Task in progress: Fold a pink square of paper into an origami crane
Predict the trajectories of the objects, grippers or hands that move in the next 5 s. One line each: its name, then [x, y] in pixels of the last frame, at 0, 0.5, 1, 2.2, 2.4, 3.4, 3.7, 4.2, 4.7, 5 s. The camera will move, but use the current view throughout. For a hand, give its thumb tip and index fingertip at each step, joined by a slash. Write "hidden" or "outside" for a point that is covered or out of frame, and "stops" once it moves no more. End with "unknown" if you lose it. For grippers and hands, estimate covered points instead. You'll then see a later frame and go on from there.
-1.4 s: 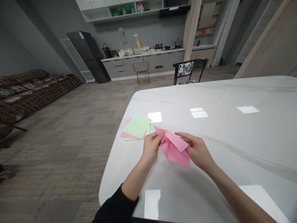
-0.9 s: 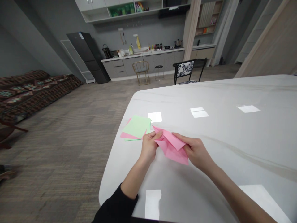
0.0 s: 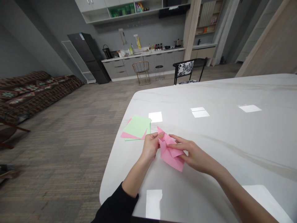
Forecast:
pink folded origami paper: [171, 152] [175, 173] [175, 173] [178, 170] [178, 170] [179, 170] [179, 169] [176, 163] [177, 161] [171, 147]
left hand: [165, 131]/[166, 138] [180, 147]/[174, 158] [181, 147]/[179, 157] [173, 138]/[171, 142] [175, 141]/[172, 144] [174, 139]/[171, 143] [174, 140]/[171, 143] [166, 133]/[164, 138] [173, 140]/[171, 145] [165, 132]/[164, 136]
right hand: [179, 154]/[166, 148] [177, 141]/[176, 147] [177, 142]/[181, 149] [175, 145]/[177, 152] [175, 144]/[175, 152] [174, 144]/[173, 148] [174, 143]/[174, 149] [173, 145]/[175, 151] [174, 143]/[178, 150] [172, 151]/[169, 136]

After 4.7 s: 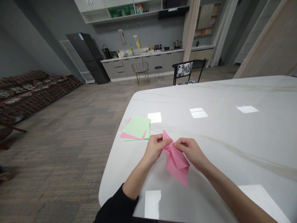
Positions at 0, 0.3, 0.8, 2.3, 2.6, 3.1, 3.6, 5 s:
pink folded origami paper: [176, 161] [170, 147] [175, 152] [178, 152] [179, 149] [181, 156] [180, 161] [180, 160]
left hand: [173, 140]/[170, 145] [164, 133]/[164, 136] [172, 144]/[172, 139] [167, 142]/[176, 135] [170, 144]/[177, 144] [179, 147]/[174, 150] [180, 150]/[177, 148] [176, 144]/[174, 144]
right hand: [173, 143]/[177, 150] [172, 151]/[168, 136] [181, 136]/[176, 139] [184, 132]/[183, 134] [184, 132]/[185, 134] [182, 134]/[183, 139] [179, 136]/[189, 144] [180, 134]/[180, 140]

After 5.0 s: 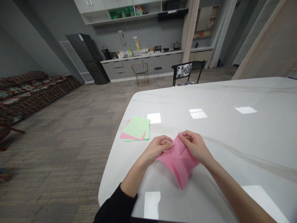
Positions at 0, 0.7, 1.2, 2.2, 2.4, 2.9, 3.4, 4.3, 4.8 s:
left hand: [175, 145]/[173, 145] [175, 139]/[182, 145] unknown
right hand: [179, 135]/[180, 141] [181, 136]/[180, 139] [179, 135]/[179, 140] [176, 142]/[187, 146] [177, 140]/[187, 146] [178, 138]/[185, 145] [184, 131]/[185, 140] [177, 140]/[180, 145] [177, 139]/[180, 145]

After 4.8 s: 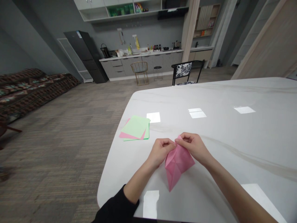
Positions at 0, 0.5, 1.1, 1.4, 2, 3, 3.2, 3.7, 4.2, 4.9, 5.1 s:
pink folded origami paper: [178, 163] [183, 155] [177, 152] [181, 151] [177, 146] [174, 152] [177, 153] [173, 151] [174, 155] stops
left hand: [177, 144]/[176, 149] [171, 143]/[176, 138] [169, 142]/[171, 135] [168, 135]/[175, 131] [170, 142]/[174, 138] [173, 144]/[171, 128] [170, 137]/[176, 129] [172, 137]/[173, 134] [176, 140]/[175, 138] [174, 139]/[174, 142] [175, 140]/[174, 142]
right hand: [177, 139]/[180, 144] [186, 131]/[189, 138] [180, 138]/[181, 136] [185, 132]/[186, 136] [180, 136]/[182, 138] [177, 143]/[170, 144] [176, 142]/[178, 148] [181, 135]/[180, 137] [178, 137]/[179, 138] [180, 137]/[181, 140] [182, 135]/[183, 138]

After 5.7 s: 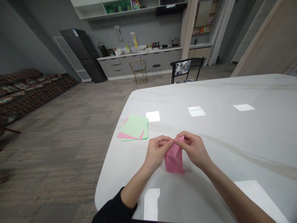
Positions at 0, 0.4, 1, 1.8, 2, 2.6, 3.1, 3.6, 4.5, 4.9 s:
pink folded origami paper: [174, 157] [175, 158] [171, 155] [176, 154] [179, 148] [179, 149] [178, 159] [181, 164] [173, 168] [175, 168]
left hand: [174, 141]/[174, 143] [173, 140]/[174, 143] [167, 136]/[166, 137] [173, 144]/[174, 136] [175, 144]/[175, 138] [173, 141]/[170, 140] [168, 136]/[173, 141] [176, 146]/[175, 143] [174, 144]/[178, 146] [175, 145]/[178, 147]
right hand: [175, 139]/[176, 142] [177, 138]/[182, 144] [181, 136]/[178, 132] [178, 137]/[180, 141] [178, 140]/[180, 138] [181, 135]/[182, 134] [176, 140]/[177, 143] [176, 140]/[178, 138] [175, 143]/[175, 146] [177, 141]/[176, 146]

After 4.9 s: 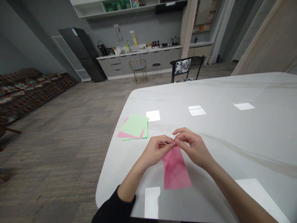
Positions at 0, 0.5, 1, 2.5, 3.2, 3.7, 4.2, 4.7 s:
pink folded origami paper: [175, 167] [168, 175] [166, 179] [177, 168] [181, 160] [181, 163] [182, 164] [182, 161]
left hand: [175, 144]/[179, 146] [174, 151]/[176, 153] [176, 155]/[178, 155] [176, 144]/[179, 145] [175, 144]/[178, 147] [176, 146]/[178, 149] stops
right hand: [177, 140]/[176, 145] [175, 146]/[173, 149] [175, 150]/[175, 154] [176, 141]/[176, 144] [176, 140]/[175, 144] [174, 143]/[175, 148] [174, 143]/[178, 148] [183, 132]/[185, 131]

